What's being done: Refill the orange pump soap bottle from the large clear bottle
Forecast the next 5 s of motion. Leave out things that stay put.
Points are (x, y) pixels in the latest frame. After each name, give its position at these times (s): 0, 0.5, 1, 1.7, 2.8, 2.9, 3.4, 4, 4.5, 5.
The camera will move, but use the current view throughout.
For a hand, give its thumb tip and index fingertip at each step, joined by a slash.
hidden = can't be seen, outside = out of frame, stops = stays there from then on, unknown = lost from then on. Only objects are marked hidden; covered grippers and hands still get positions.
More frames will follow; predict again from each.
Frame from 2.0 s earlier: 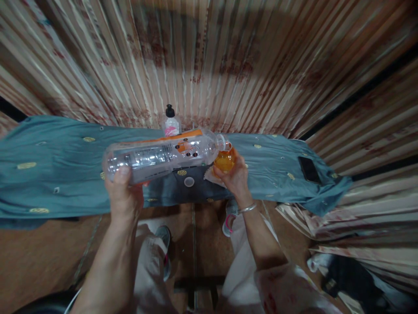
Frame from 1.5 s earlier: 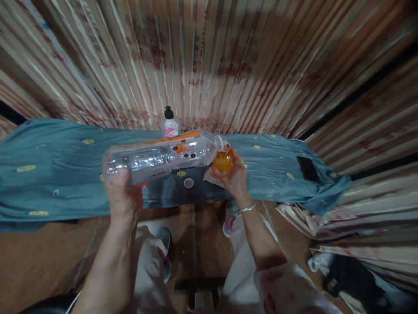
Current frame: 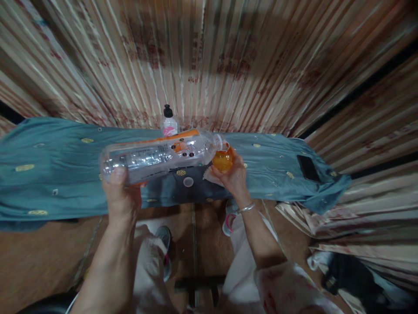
left hand: (126, 166)/(123, 147) (126, 166)/(123, 146) (127, 165)/(126, 149) (126, 166)/(129, 155) (127, 165)/(128, 150) (126, 166)/(128, 150) (127, 165)/(129, 150) (126, 165)/(127, 149) (127, 165)/(125, 146) (127, 165)/(125, 150)

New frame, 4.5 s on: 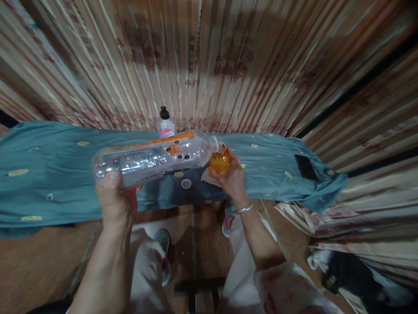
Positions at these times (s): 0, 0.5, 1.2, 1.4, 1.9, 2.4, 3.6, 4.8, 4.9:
left hand: (121, 169)/(120, 149) (121, 169)/(120, 154) (120, 170)/(124, 158) (121, 169)/(125, 158) (119, 169)/(125, 156) (120, 169)/(122, 153) (122, 170)/(127, 158) (118, 171)/(122, 160) (117, 171)/(123, 160)

